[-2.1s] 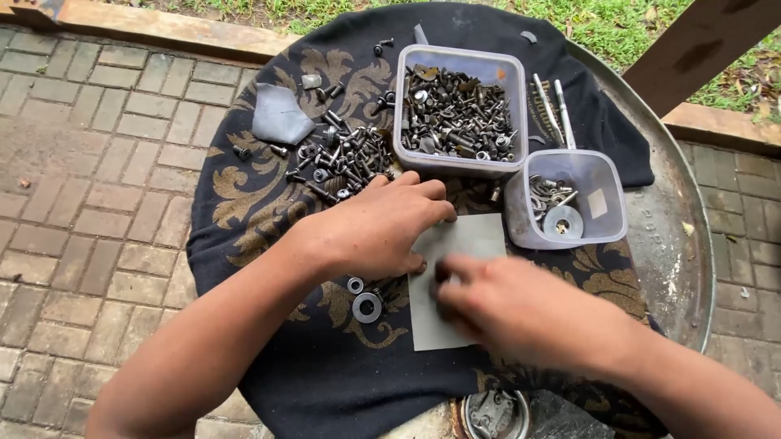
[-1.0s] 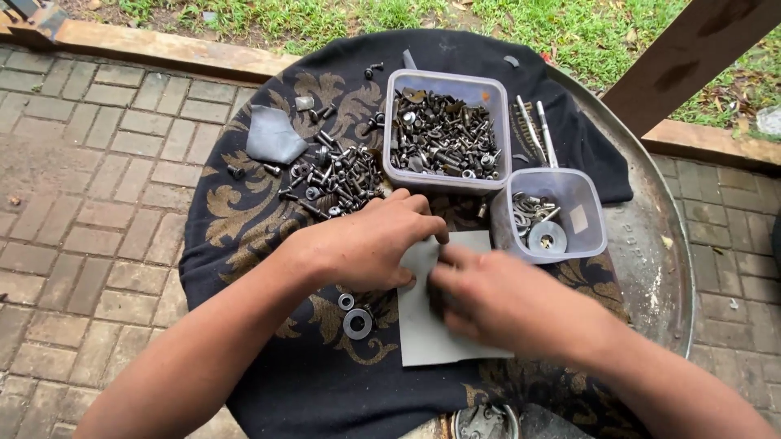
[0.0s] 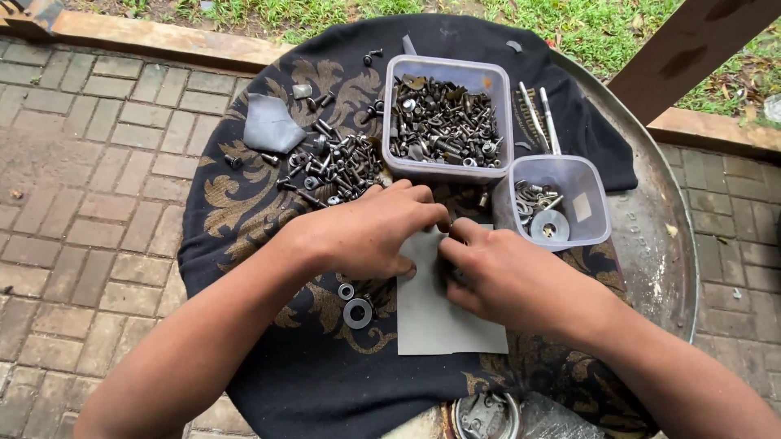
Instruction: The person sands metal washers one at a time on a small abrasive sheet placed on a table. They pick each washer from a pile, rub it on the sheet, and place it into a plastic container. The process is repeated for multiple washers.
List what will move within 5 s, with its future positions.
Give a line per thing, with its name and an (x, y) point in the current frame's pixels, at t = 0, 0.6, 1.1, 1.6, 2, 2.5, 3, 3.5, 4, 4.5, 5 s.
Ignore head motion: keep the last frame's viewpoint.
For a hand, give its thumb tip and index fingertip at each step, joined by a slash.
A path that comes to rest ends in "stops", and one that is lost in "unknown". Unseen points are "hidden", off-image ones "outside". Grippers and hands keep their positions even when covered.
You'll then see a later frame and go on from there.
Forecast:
shiny metal washer: hidden hidden hidden hidden hidden hidden hidden (439, 303) (445, 302) (447, 303) (448, 267)
right hand: (449, 288)/(457, 268) (447, 315)/(440, 301) (454, 289)/(445, 264) (443, 297)/(442, 274) (438, 320)/(450, 311) (445, 323)/(424, 308) (448, 317)/(429, 306) (433, 322)/(444, 314) (439, 314)/(426, 302) (443, 316)/(433, 301) (450, 289)/(445, 268)

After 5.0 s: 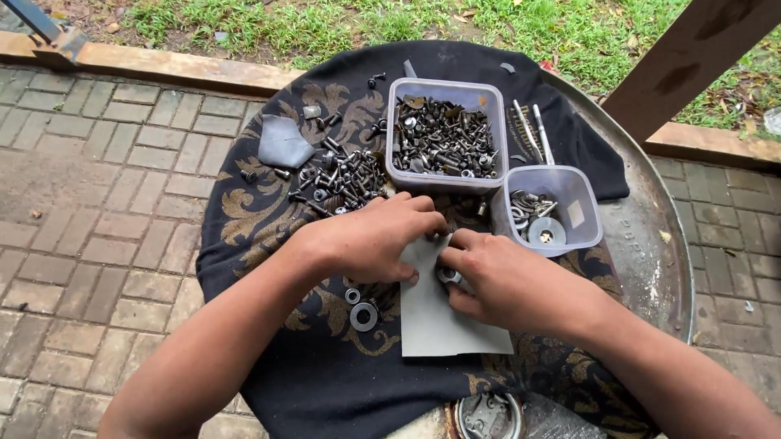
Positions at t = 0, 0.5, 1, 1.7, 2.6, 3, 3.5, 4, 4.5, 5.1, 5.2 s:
shiny metal washer: (448, 271) (435, 298) (437, 300) (434, 297) (432, 281) (427, 282) (424, 298) (427, 289) (432, 283) (436, 276) (433, 294)
right hand: (450, 291)/(445, 272) (442, 286)/(427, 291) (444, 289)/(423, 293) (447, 287)/(423, 284) (447, 279)/(435, 276) (435, 294)/(438, 283) (426, 312)/(431, 300) (432, 300)/(427, 291) (443, 297)/(440, 287) (441, 290)/(439, 277) (441, 305)/(430, 294)

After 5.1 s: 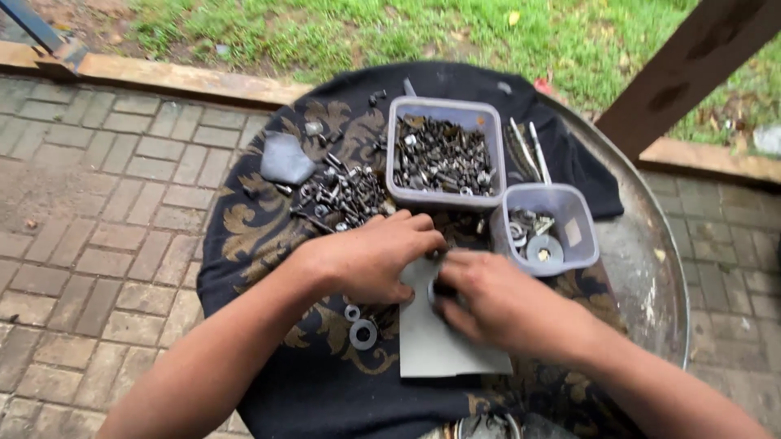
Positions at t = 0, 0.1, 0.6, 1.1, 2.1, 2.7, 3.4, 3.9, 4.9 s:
shiny metal washer: (437, 294) (433, 312) (432, 314) (433, 317) (434, 306) (437, 298) (438, 293) (435, 298) (444, 297)
right hand: (442, 308)/(439, 295) (441, 322)/(430, 312) (431, 330)/(436, 319) (433, 330)/(422, 317) (438, 317)/(427, 310) (436, 314)/(436, 308) (449, 312)/(442, 301) (446, 318)/(435, 305) (446, 303)/(451, 279)

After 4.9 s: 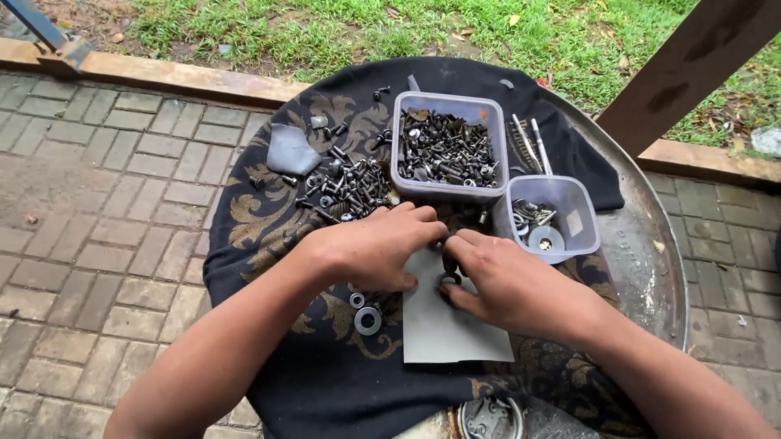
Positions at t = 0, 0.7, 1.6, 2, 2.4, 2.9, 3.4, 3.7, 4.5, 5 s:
shiny metal washer: (448, 284) (443, 302) (437, 303) (438, 285) (433, 300) (431, 308) (431, 310) (434, 290) (443, 276) (444, 278)
right hand: (450, 290)/(455, 267) (459, 316)/(446, 293) (444, 314)/(436, 294) (449, 297)/(445, 277) (442, 312)/(431, 295) (438, 323)/(431, 300) (432, 326)/(445, 313) (447, 313)/(441, 293) (448, 289)/(452, 269) (447, 292)/(453, 271)

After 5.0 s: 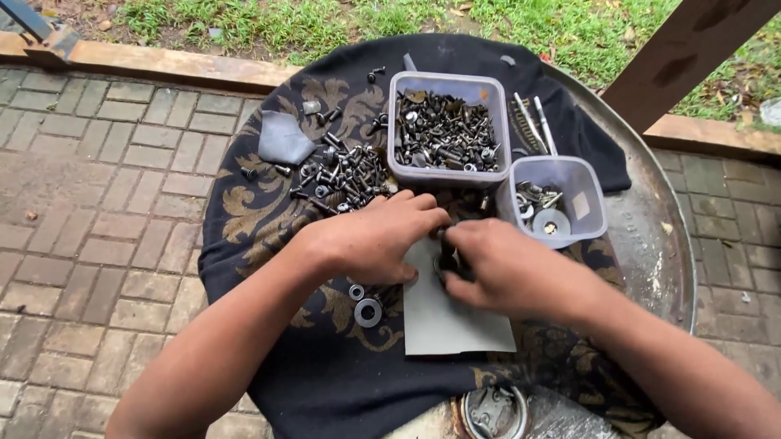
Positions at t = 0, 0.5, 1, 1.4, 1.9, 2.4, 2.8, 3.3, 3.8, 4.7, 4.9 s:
shiny metal washer: (444, 267) (448, 272) (445, 268) (446, 266) (446, 265) (448, 263) (440, 278) (439, 273) (438, 277) (430, 299) (431, 294)
right hand: (448, 282)/(454, 260) (453, 289)/(450, 268) (450, 301)/(448, 280) (447, 285)/(459, 267) (448, 280)/(458, 259) (447, 281)/(455, 264) (447, 305)/(450, 285) (445, 294)/(451, 273) (440, 290)/(448, 275) (436, 315)/(442, 297) (436, 307)/(443, 294)

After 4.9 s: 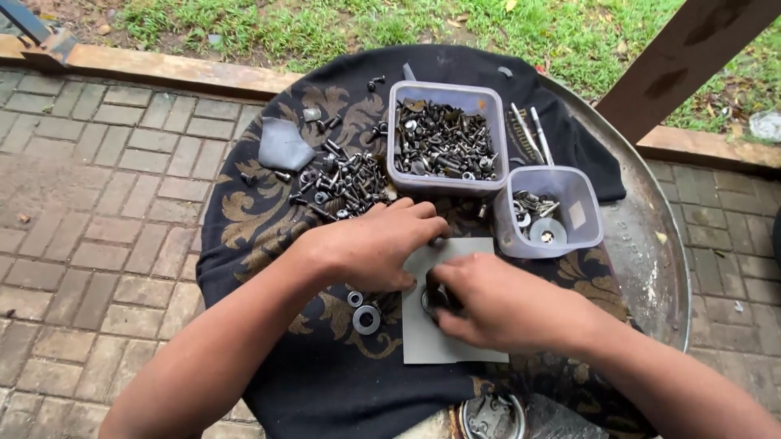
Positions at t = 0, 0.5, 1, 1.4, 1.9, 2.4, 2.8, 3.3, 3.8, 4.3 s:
shiny metal washer: (432, 300) (433, 304) (452, 267) (450, 274) (450, 274) (443, 286) (444, 271) (437, 284) (438, 290) (441, 297)
right hand: (437, 313)/(444, 300) (437, 317)/(439, 302) (447, 281)/(463, 260) (450, 287)/(457, 273) (447, 292)/(459, 273) (440, 306)/(456, 292) (445, 282)/(462, 265) (445, 298)/(448, 275) (450, 306)/(449, 280) (455, 301)/(448, 278)

